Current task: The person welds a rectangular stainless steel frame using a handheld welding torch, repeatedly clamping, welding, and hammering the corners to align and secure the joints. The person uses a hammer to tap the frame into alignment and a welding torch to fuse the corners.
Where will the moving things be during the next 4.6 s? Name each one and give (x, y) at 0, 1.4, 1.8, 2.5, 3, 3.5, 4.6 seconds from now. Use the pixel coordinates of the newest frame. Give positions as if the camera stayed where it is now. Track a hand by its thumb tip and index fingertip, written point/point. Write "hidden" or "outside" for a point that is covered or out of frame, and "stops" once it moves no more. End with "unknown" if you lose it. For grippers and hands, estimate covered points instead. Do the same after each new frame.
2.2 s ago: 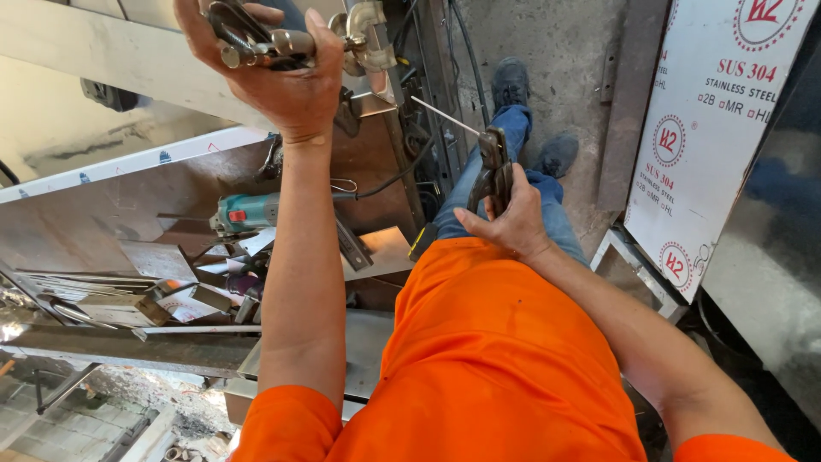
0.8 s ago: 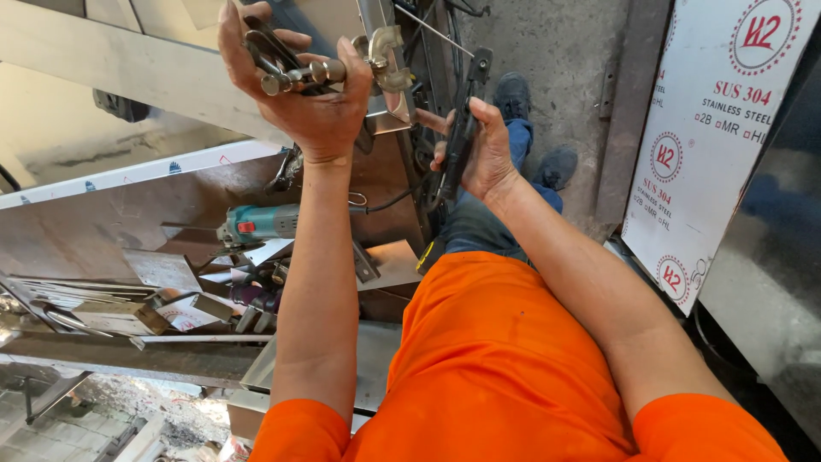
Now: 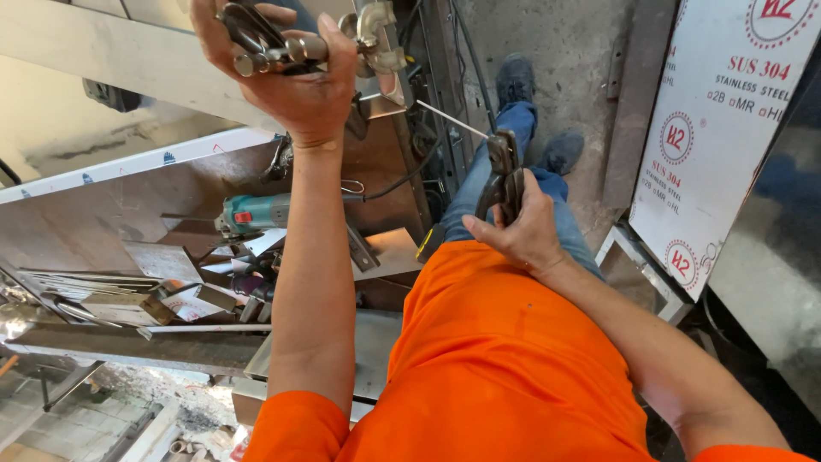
black welding electrode holder: (504, 177) (496, 178) (501, 179) (497, 177) (501, 178) (503, 177) outside
metal locking clamp pliers: (295, 49) (292, 48) (289, 48) (293, 48) (293, 49) (292, 49) (261, 48)
left hand: (322, 23)/(203, 7) (328, 23)/(207, 3) (325, 23)/(216, 6) (323, 25)/(206, 10) (327, 24)/(210, 5) (323, 21)/(204, 5) (299, 19)/outside
right hand: (466, 219)/(502, 200) (462, 224)/(494, 200) (463, 223)/(496, 198) (462, 223)/(495, 200) (464, 222)/(497, 198) (464, 219)/(499, 197) outside

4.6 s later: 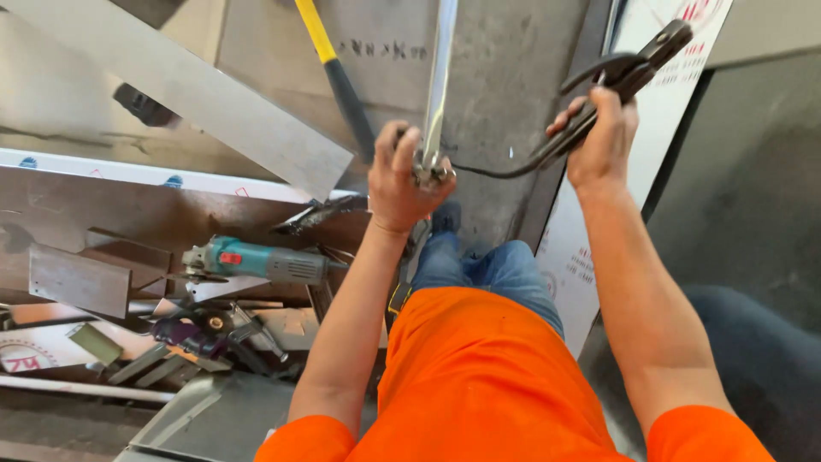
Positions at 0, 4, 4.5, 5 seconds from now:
black welding electrode holder: (618, 87) hidden hidden outside
small steel hammer with yellow and black handle: hidden (501, 230) (448, 64) (434, 83)
metal locking clamp pliers: (423, 167) hidden (424, 146) (421, 150)
right hand: (597, 84)/(595, 84) (504, 239)/(506, 226) (452, 55)/(456, 38) outside

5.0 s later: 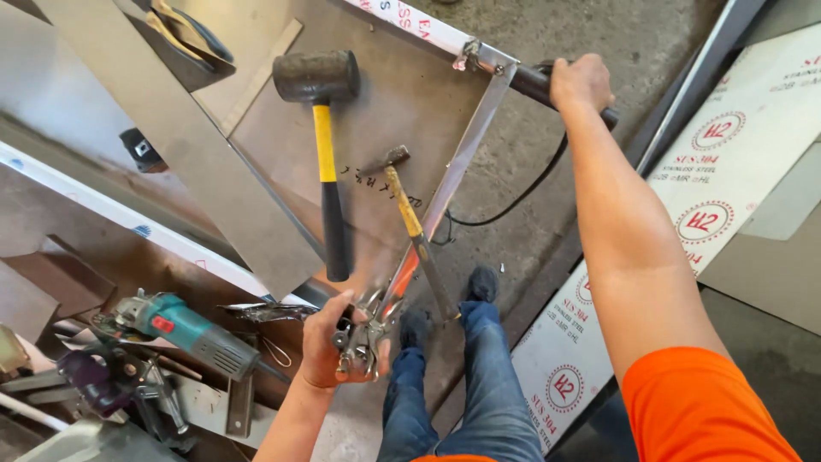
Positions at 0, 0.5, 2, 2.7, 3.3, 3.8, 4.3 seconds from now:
black welding electrode holder: (559, 92) (586, 317) (393, 441) (396, 444) (394, 439) (391, 432) (397, 441)
left hand: (388, 343)/(349, 298) (385, 339)/(351, 300) (378, 326)/(352, 297) (388, 335)/(363, 319) (376, 323)/(349, 300) (381, 319)/(354, 307) (380, 326)/(351, 299)
right hand: (557, 59)/(576, 69) (555, 344)/(567, 333) (382, 447)/(388, 446) (385, 448)/(390, 442) (384, 444)/(389, 443) (381, 446)/(387, 446) (386, 445)/(389, 435)

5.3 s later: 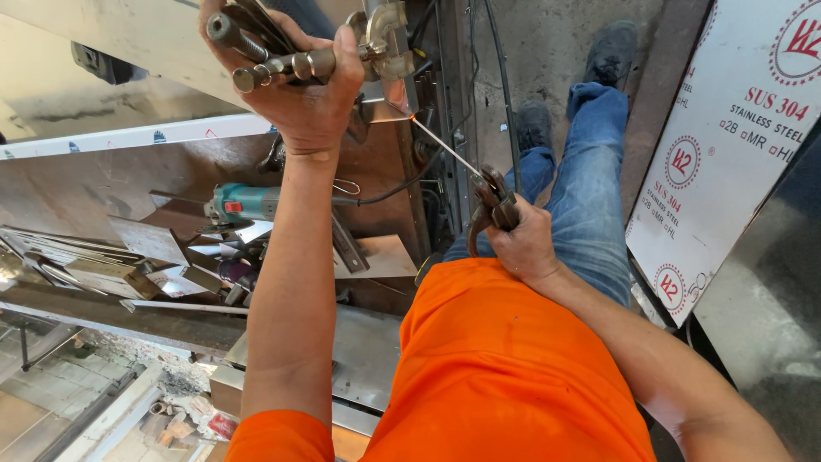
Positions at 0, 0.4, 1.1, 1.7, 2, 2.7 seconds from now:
black welding electrode holder: (498, 204) (496, 203) (506, 204) (615, 113) outside hidden
metal locking clamp pliers: (305, 60) (305, 60) (306, 61) (300, 52) (283, 52) (273, 28)
left hand: (342, 37)/outside (343, 38)/outside (349, 35)/outside (344, 23)/outside (337, 33)/outside (336, 16)/outside
right hand: (485, 215)/(485, 203) (483, 214)/(485, 203) (492, 212)/(493, 198) (564, 129)/(567, 141) outside outside

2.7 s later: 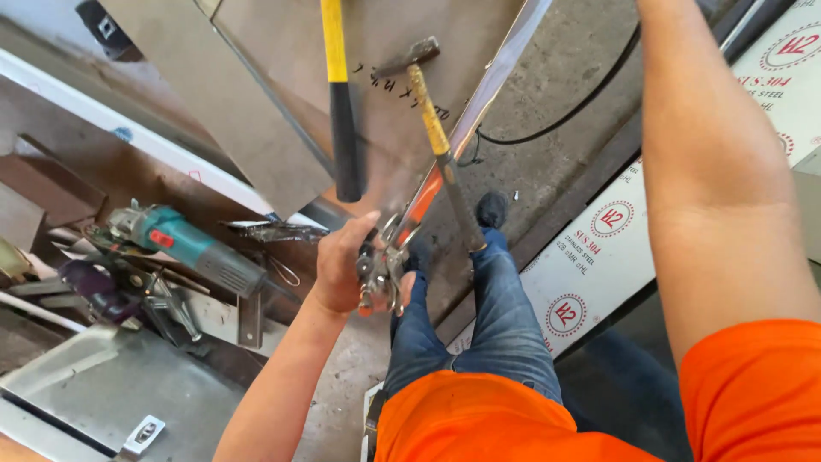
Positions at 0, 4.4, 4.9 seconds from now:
small steel hammer with yellow and black handle: (441, 149) (393, 349) (383, 349)
right hand: outside (400, 337)/(388, 342) (394, 337)/(379, 344)

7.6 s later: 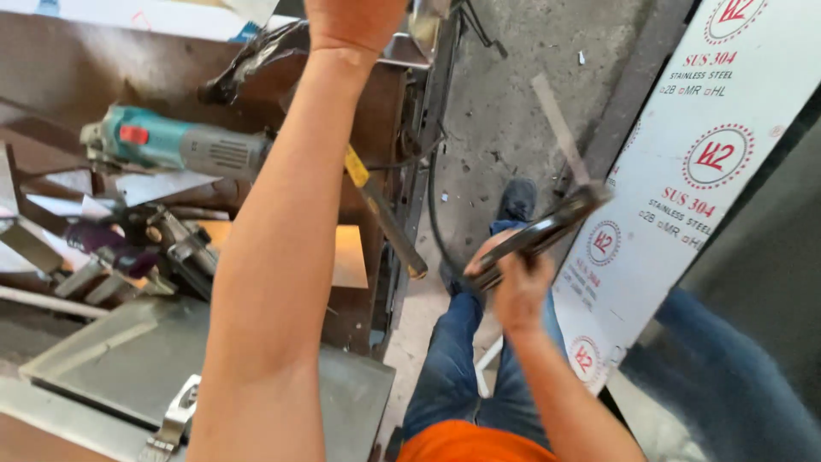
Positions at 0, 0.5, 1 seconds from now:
black welding electrode holder: (539, 235) (484, 200) (493, 161)
right hand: (508, 242)/(495, 244) (443, 194)/(444, 210) (455, 156)/(449, 183)

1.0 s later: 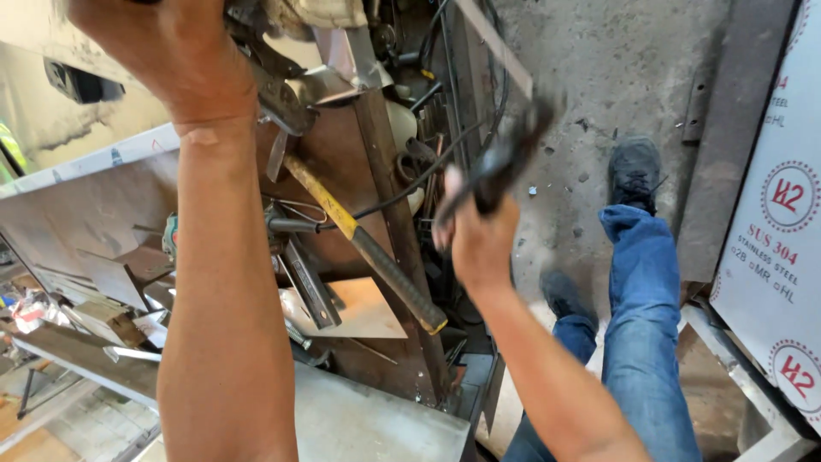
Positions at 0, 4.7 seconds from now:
black welding electrode holder: (500, 164) (443, 241)
right hand: (446, 174)/(449, 208) (406, 250)/(412, 271)

